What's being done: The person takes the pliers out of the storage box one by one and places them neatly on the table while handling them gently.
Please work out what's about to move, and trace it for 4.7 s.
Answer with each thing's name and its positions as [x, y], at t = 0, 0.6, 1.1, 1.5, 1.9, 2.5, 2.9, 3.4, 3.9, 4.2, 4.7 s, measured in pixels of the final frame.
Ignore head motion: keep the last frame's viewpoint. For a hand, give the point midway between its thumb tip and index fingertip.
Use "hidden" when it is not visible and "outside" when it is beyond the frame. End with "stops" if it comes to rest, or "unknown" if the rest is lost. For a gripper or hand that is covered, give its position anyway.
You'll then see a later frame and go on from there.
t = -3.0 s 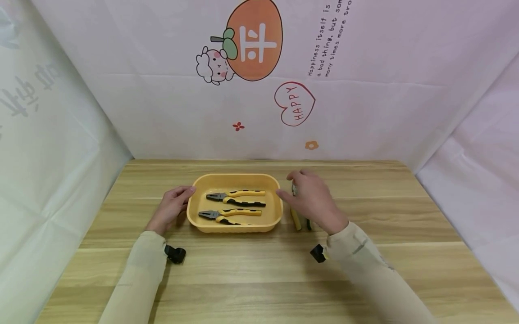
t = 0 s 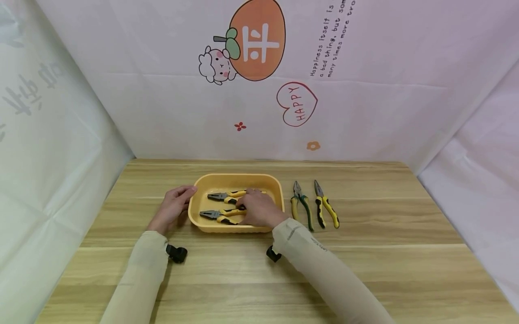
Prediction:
yellow and black combination pliers: [227, 216] [227, 215] [227, 216] [228, 215] [229, 212] [230, 196] [230, 192] [240, 188] [263, 184] [278, 183] [297, 183]
right hand: [241, 217] [242, 216] [242, 216] [241, 215] [242, 212] [245, 200] [246, 196] [256, 193] [277, 190] [291, 190] [309, 190]

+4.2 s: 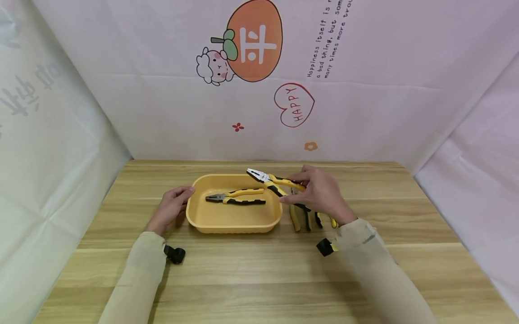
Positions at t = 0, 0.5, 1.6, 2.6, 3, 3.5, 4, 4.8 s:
yellow and black combination pliers: [276, 184] [295, 183] [328, 185] [345, 186] [343, 192] [341, 198] stops
right hand: [289, 190] [306, 190] [340, 192] [353, 193] [351, 199] [348, 208] [347, 210] [349, 213]

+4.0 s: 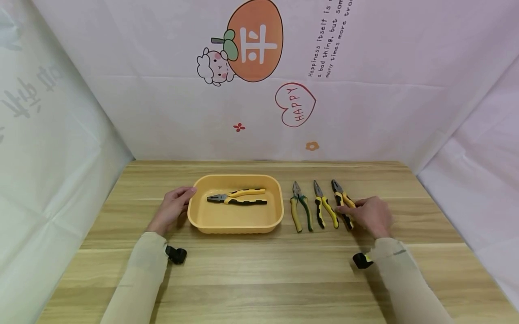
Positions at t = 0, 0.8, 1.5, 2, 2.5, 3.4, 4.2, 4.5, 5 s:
right hand: [349, 210] [351, 213] [352, 199] [354, 188] [339, 187] [303, 184] [272, 186] [264, 186] [251, 188]

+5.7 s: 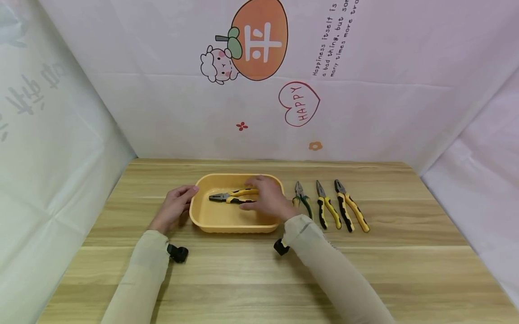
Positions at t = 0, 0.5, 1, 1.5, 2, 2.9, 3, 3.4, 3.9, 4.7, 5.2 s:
yellow and black combination pliers: [235, 196] [235, 196] [235, 197] [236, 200] [237, 200] [236, 195] [236, 192] [234, 185] [233, 181] [240, 178] [254, 176]
right hand: [247, 196] [244, 198] [243, 199] [245, 203] [246, 204] [246, 199] [246, 197] [245, 190] [246, 187] [251, 183] [264, 182]

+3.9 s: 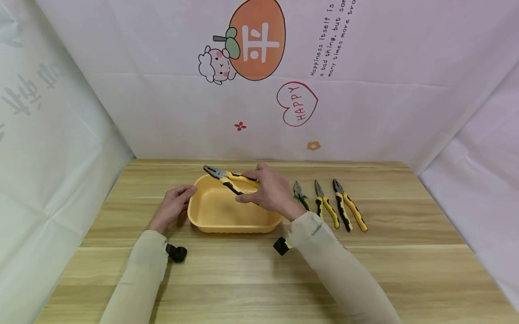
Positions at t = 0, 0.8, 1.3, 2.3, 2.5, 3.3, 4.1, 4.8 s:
yellow and black combination pliers: [231, 181] [238, 178] [252, 176] [289, 175] [295, 174] [324, 176] [352, 176] [369, 177]
right hand: [244, 187] [249, 183] [263, 181] [298, 181] [304, 181] [332, 183] [361, 184] [377, 185]

